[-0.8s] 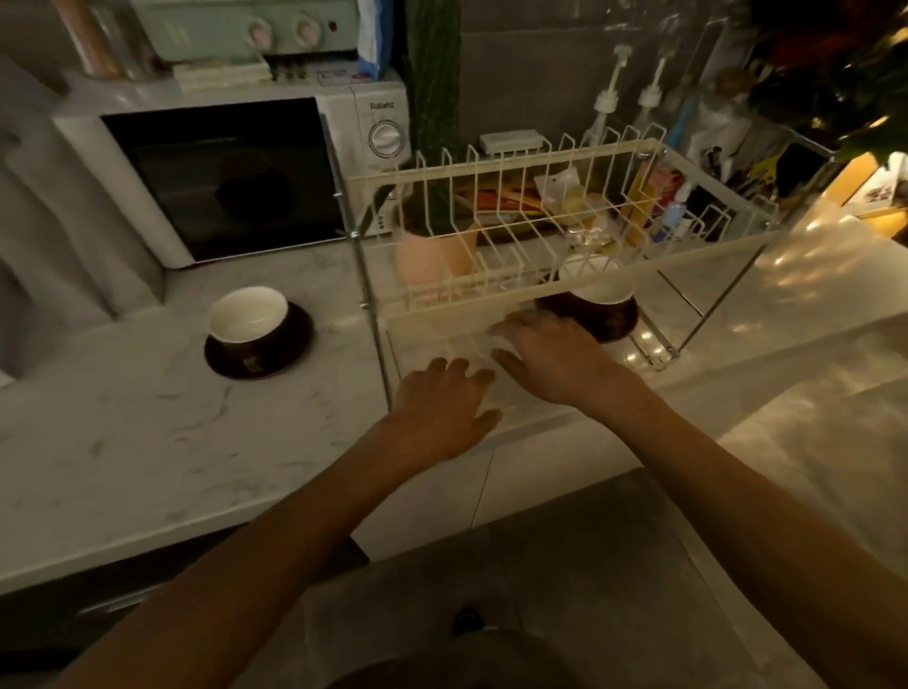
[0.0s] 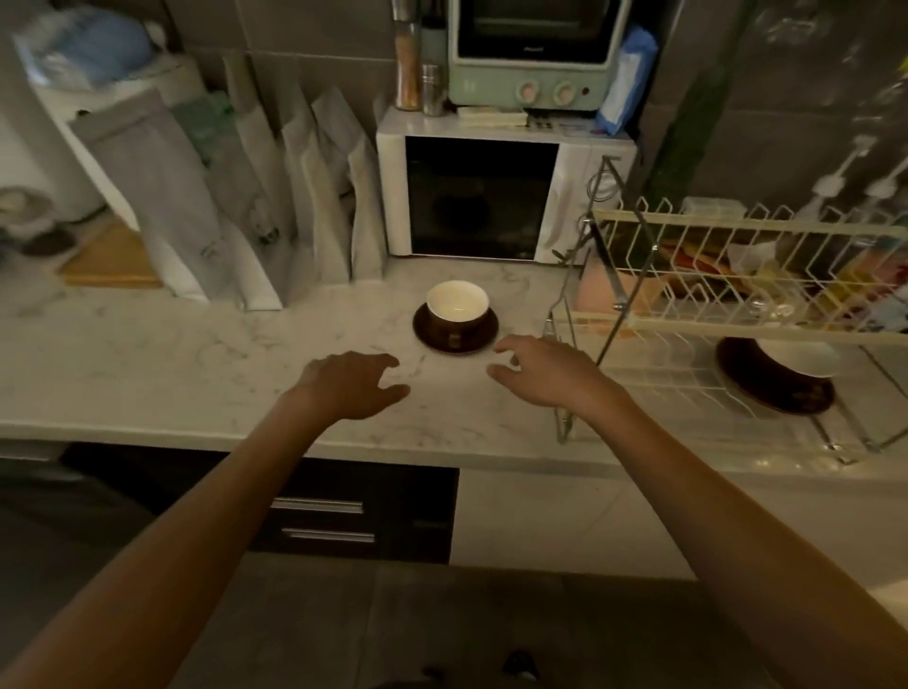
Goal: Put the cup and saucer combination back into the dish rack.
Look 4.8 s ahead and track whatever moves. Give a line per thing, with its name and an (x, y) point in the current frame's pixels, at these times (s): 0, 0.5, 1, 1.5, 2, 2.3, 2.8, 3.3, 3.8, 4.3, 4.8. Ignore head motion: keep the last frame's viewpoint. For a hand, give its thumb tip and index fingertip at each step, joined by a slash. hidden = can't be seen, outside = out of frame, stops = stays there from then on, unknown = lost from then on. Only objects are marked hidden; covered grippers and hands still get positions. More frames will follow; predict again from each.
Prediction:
brown cup with white interior on saucer: (457, 315) (457, 315) (456, 316) (456, 321) (452, 354) (450, 374) (475, 420) (562, 478) (670, 461) (668, 390) (645, 360)
left hand: (410, 387)/(394, 358) (427, 314)/(410, 316) (435, 291)/(420, 295) (435, 306)/(429, 299) (429, 339)/(422, 329) (426, 362)/(418, 349) (453, 406)/(440, 383) (547, 474)/(534, 434) (665, 449)/(632, 410) (653, 372)/(635, 348) (637, 332)/(638, 333)
right hand: (484, 366)/(491, 344) (488, 295)/(500, 295) (484, 293)/(498, 296) (482, 302)/(485, 300) (480, 334)/(481, 328) (479, 351)/(482, 344) (509, 397)/(508, 383) (610, 456)/(602, 435) (727, 439)/(712, 420) (712, 368)/(699, 359) (677, 340)/(674, 339)

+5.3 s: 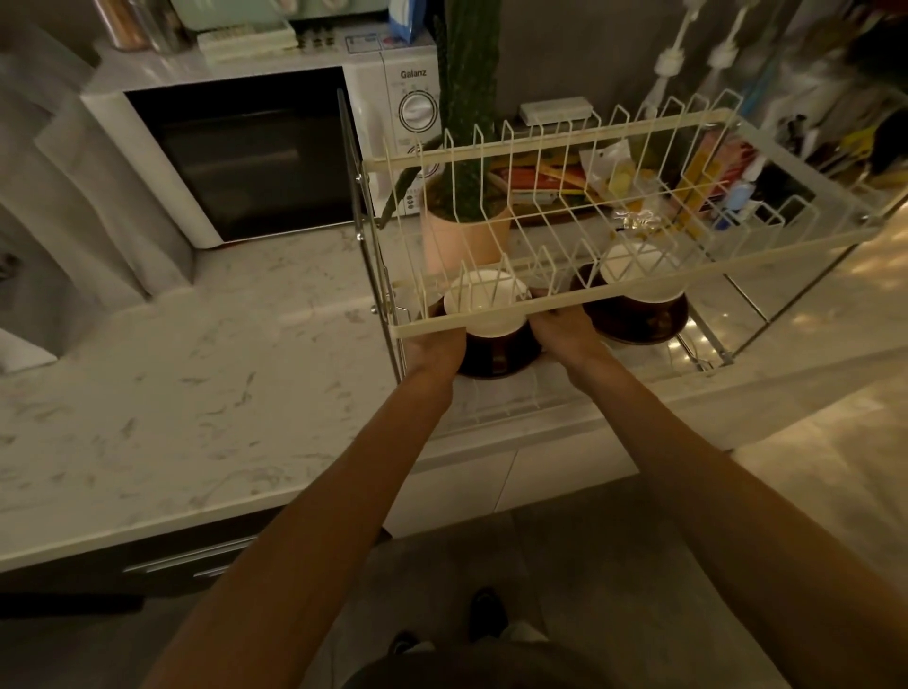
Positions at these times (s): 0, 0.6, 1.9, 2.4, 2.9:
left hand: (460, 302)/(464, 305) (468, 303)/(459, 297) (616, 275)/(598, 279) unknown
right hand: (517, 290)/(518, 285) (516, 292)/(513, 284) (666, 277)/(664, 287) (651, 282)/(646, 291) (657, 274)/(656, 275)

